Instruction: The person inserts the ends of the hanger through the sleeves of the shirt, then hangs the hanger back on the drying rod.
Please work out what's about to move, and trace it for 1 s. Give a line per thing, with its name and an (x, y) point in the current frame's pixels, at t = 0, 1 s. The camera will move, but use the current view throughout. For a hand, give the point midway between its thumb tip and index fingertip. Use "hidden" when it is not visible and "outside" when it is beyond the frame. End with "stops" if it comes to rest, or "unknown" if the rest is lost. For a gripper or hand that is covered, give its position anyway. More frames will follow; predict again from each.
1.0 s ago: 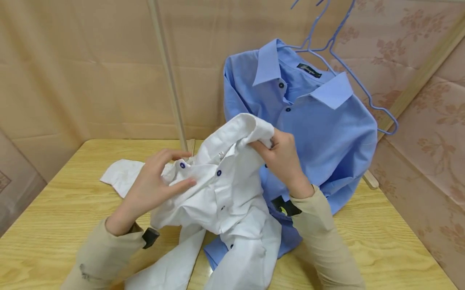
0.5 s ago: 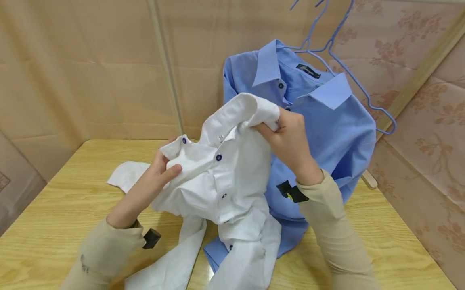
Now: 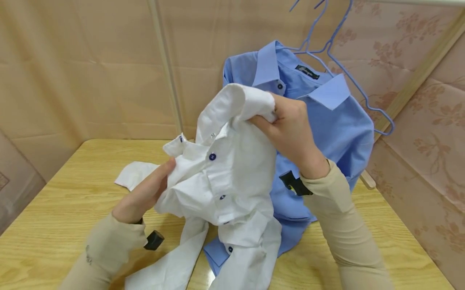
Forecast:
left hand: (186, 165) (162, 158)
right hand: (251, 110) (261, 130)

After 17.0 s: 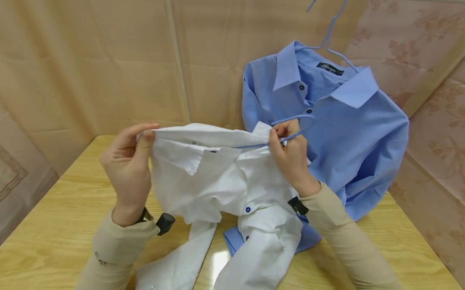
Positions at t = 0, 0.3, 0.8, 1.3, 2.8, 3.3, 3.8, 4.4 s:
blue wire hanger: hidden (256, 144) (232, 146) (218, 148) (245, 144) (243, 146) stops

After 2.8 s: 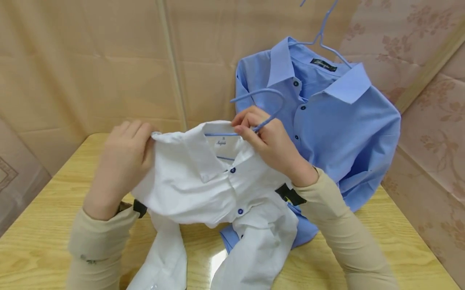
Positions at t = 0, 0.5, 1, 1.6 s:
left hand: (152, 134) (180, 154) (173, 144) (170, 142)
right hand: (241, 133) (238, 138) (254, 130) (253, 141)

